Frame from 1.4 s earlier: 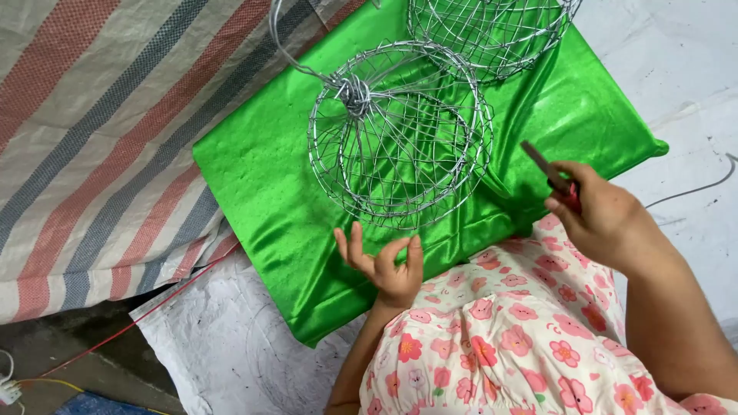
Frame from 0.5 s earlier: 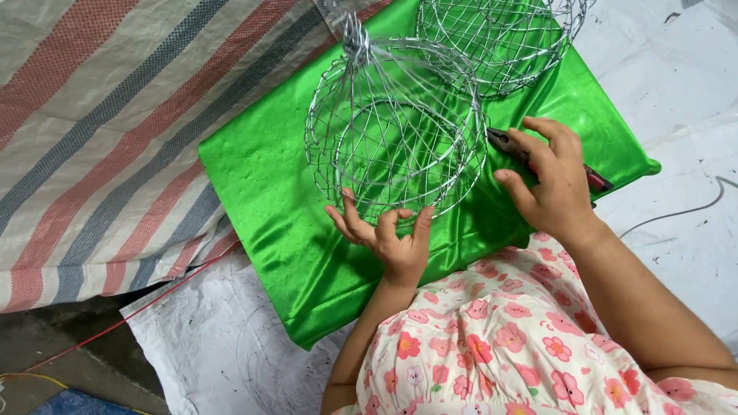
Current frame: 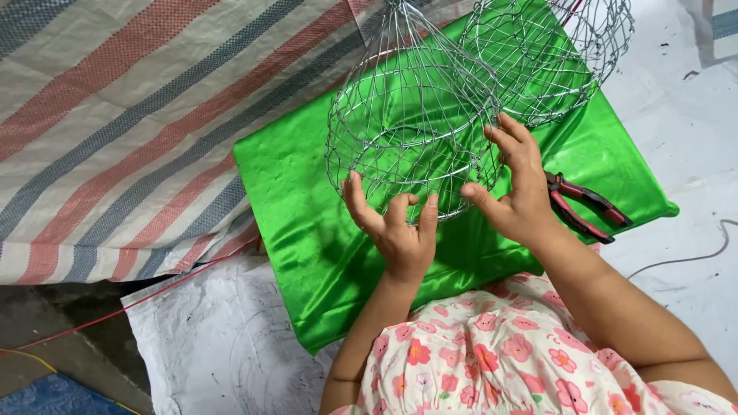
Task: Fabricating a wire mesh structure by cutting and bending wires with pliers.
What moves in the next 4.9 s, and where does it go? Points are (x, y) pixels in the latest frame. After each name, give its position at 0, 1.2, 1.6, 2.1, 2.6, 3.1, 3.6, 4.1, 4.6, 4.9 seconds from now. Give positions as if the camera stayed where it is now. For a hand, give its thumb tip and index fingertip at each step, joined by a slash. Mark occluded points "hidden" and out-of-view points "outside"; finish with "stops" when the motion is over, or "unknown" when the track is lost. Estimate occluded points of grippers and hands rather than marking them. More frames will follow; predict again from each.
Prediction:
silver wire basket with hook: (413, 121) (427, 118) (426, 117) (424, 115) (432, 117) (423, 137) (397, 176) (418, 161) (416, 165) (420, 169)
left hand: (439, 195)/(417, 201) (441, 212)/(412, 205) (437, 212)/(417, 209) (433, 209)/(409, 216) (440, 224)/(406, 209) (383, 234)/(341, 222) (324, 220)/(368, 177) (365, 218)/(402, 190) (376, 222)/(349, 190) (409, 206)/(388, 186)
right hand: (459, 188)/(490, 129) (484, 155)/(504, 134) (482, 154)/(503, 133) (476, 158)/(498, 135) (480, 160)/(501, 142) (478, 174)/(498, 166) (487, 216)/(495, 197) (484, 193)/(494, 178) (449, 219)/(472, 197) (448, 230)/(469, 204)

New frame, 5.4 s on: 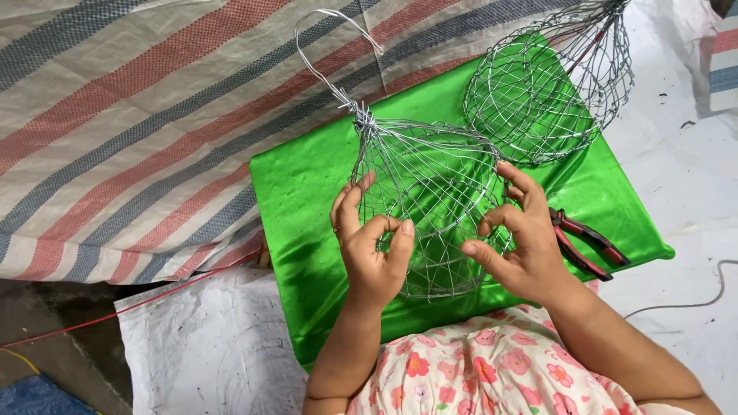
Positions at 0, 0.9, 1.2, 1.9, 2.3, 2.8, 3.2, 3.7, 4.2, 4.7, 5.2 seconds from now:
silver wire basket with hook: (434, 202) (442, 204) (446, 206) (456, 200) (449, 189) (447, 192) (451, 197) (454, 202) (454, 198) (449, 196) (440, 198)
left hand: (410, 222)/(405, 232) (409, 204)/(411, 199) (409, 206)/(414, 197) (462, 237)/(459, 206) (453, 230)/(452, 205) (461, 234)/(453, 206) (458, 222)/(455, 216) (453, 220)/(454, 215) (453, 218)/(449, 216) (445, 217)/(446, 224) (446, 223)/(445, 230)
right hand: (459, 245)/(481, 233) (462, 255)/(486, 243) (461, 256)/(485, 246) (468, 243)/(486, 199) (457, 236)/(464, 189) (454, 222)/(464, 195) (458, 222)/(455, 191) (461, 227)/(453, 192) (450, 230)/(460, 182) (447, 246)/(448, 187) (458, 236)/(449, 189)

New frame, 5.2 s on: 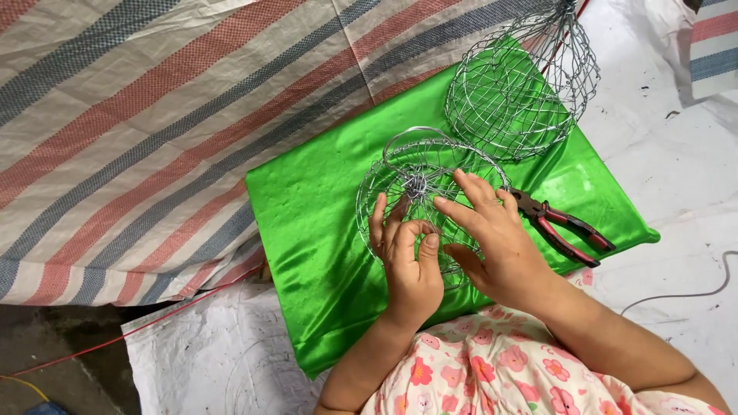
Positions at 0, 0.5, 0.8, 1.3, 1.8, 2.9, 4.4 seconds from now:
silver wire basket with hook: (429, 207) (429, 213) (433, 215) (461, 215) (423, 201) (388, 197) (384, 203)
red and black pliers: (555, 221) (555, 221) (555, 221) (555, 221) (557, 224) (561, 243) (500, 256)
left hand: (436, 231)/(436, 238) (437, 239)/(418, 222) (406, 243)/(364, 227) (472, 188)/(467, 168) (315, 212)/(333, 182) (263, 217)/(279, 196) (254, 230)/(275, 210)
right hand: (449, 243)/(436, 199) (446, 247)/(439, 206) (467, 249)/(481, 208) (499, 257)/(533, 208) (533, 233)/(560, 200) (548, 247)/(534, 241) (510, 263)/(494, 236)

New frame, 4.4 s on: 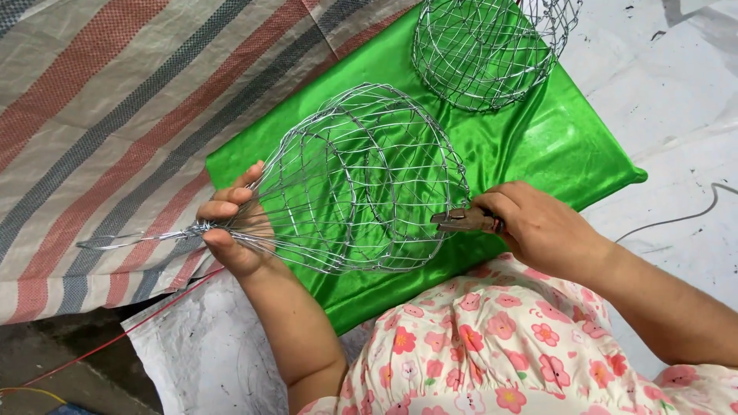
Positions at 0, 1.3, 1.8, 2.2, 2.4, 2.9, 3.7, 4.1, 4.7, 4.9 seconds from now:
silver wire basket with hook: (355, 184) (366, 188) (355, 178) (355, 180) (357, 181) (360, 181) (363, 175) (366, 172) (376, 175) (380, 174)
red and black pliers: (490, 221) (497, 232) (504, 226) (484, 211) (484, 205) (486, 219) (483, 217) (485, 216) (506, 208) (508, 205)
left hand: (211, 237)/(232, 210) (223, 229)/(245, 206) (207, 221)/(229, 193) (217, 234)/(223, 191) (227, 239)/(227, 194) (285, 234)/(222, 245) (393, 204)/(383, 214) (404, 198)/(388, 206) (423, 195)/(410, 202) (430, 193)/(417, 200)
right hand: (499, 230)/(480, 203) (492, 239)/(493, 219) (479, 244)/(468, 223) (461, 228)/(462, 223) (461, 220)/(465, 221) (462, 230)/(467, 229) (468, 239)/(460, 225) (472, 238)/(465, 221) (513, 218)/(508, 197) (523, 214)/(520, 199)

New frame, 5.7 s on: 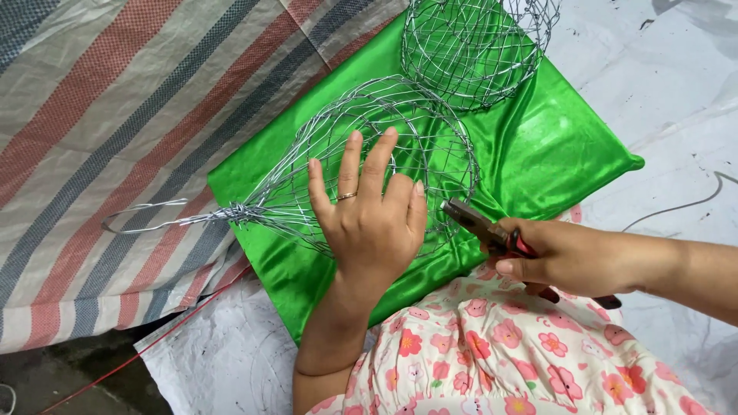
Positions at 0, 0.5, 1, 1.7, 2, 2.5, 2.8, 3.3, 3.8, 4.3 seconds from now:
silver wire basket with hook: (371, 169) (379, 174) (379, 173) (381, 174) (379, 174) (385, 176) stops
red and black pliers: (513, 246) (495, 230) (491, 227) (526, 203) (502, 199) (504, 213) (498, 220) (499, 226) stops
left hand: (419, 180)/(404, 191) (432, 189)/(415, 196) (430, 191)/(415, 196) (424, 193)/(413, 202) (430, 196)/(420, 202) (432, 211)/(425, 220) (438, 213)/(431, 222) (430, 215)/(423, 228) (429, 219)/(421, 232) (422, 221)/(419, 233)
right hand: (505, 267)/(499, 268) (485, 252)/(491, 247) (478, 246)/(491, 244) (549, 218)/(531, 197) (530, 211)/(511, 193) (531, 221)/(503, 199) (507, 231)/(496, 212) (509, 235)/(501, 214) (516, 240)/(507, 218) (519, 241)/(509, 222)

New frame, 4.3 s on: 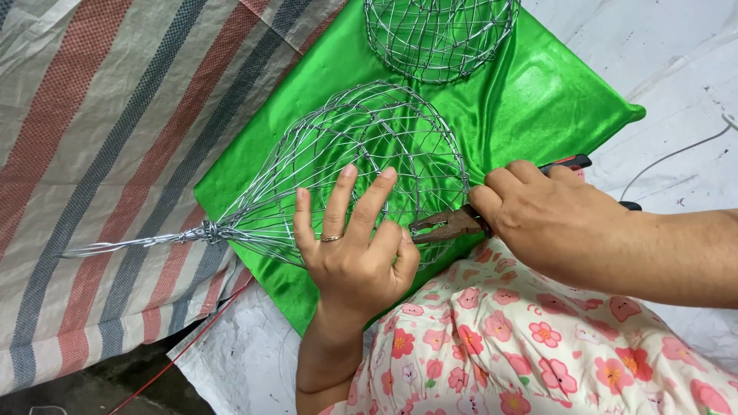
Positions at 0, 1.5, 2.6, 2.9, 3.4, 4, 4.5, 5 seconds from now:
left hand: (397, 223)/(396, 235) (404, 225)/(398, 242) (392, 223)/(389, 241) (400, 224)/(389, 234) (401, 223)/(391, 231) (408, 216)/(398, 226) (415, 215)/(408, 224) (409, 216)/(400, 226)
right hand: (510, 225)/(497, 206) (523, 216)/(513, 200) (489, 232)/(486, 215) (491, 226)/(481, 208) (489, 223)/(486, 206) (497, 214)/(493, 204) (503, 212)/(505, 197) (506, 212)/(502, 203)

